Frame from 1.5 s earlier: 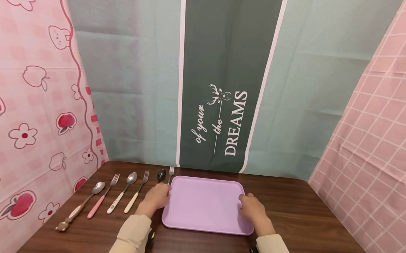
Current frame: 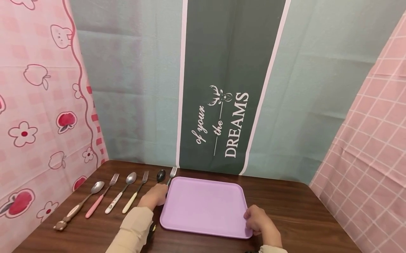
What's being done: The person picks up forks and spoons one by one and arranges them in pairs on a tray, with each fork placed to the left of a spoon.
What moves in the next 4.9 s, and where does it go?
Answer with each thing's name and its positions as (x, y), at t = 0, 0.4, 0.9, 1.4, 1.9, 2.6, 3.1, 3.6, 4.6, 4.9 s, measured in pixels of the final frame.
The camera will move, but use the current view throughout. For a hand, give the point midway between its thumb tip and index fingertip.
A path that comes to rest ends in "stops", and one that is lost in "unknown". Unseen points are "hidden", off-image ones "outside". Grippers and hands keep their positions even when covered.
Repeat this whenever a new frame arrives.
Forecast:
fork with light blue handle: (169, 181) (168, 181) (168, 181) (167, 180) (166, 180) (169, 178) (170, 183) (174, 188) (176, 193) (176, 193)
left hand: (167, 198) (166, 199) (165, 201) (165, 201) (165, 200) (166, 199) (168, 203) (171, 208) (174, 218) (174, 218)

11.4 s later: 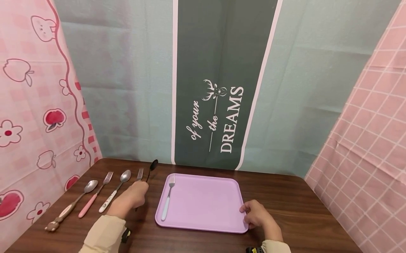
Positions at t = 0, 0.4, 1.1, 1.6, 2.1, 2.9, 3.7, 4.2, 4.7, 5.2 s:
black spoon: hidden hidden (163, 185) (170, 190) (175, 193) (178, 194) stops

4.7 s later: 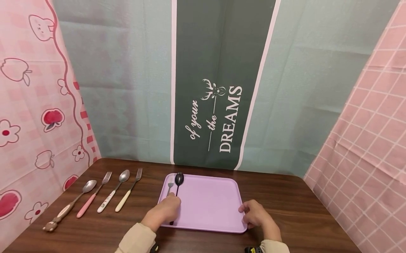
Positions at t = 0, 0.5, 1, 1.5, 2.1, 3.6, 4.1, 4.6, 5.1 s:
left hand: (179, 214) (182, 210) (181, 209) (173, 207) (161, 203) (139, 204) unknown

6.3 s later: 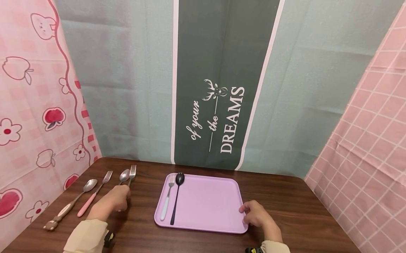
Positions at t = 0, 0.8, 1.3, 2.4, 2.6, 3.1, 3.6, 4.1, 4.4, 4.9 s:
fork with pale yellow handle: (129, 185) (134, 185) (143, 187) (162, 188) (165, 187) (171, 189) (180, 191) (189, 193) (193, 195) (194, 196)
left hand: (124, 205) (131, 207) (140, 210) (162, 209) (165, 210) (172, 211) (182, 212) (191, 214) (195, 217) (195, 221)

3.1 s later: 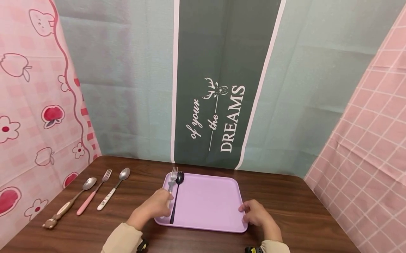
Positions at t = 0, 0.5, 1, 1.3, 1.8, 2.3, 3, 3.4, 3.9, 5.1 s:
fork with pale yellow handle: (171, 188) (180, 191) (188, 192) (193, 194) (194, 195) stops
left hand: (172, 210) (182, 211) (190, 213) (194, 216) (195, 220) (195, 221) (197, 219) (197, 219) (195, 216) (184, 212)

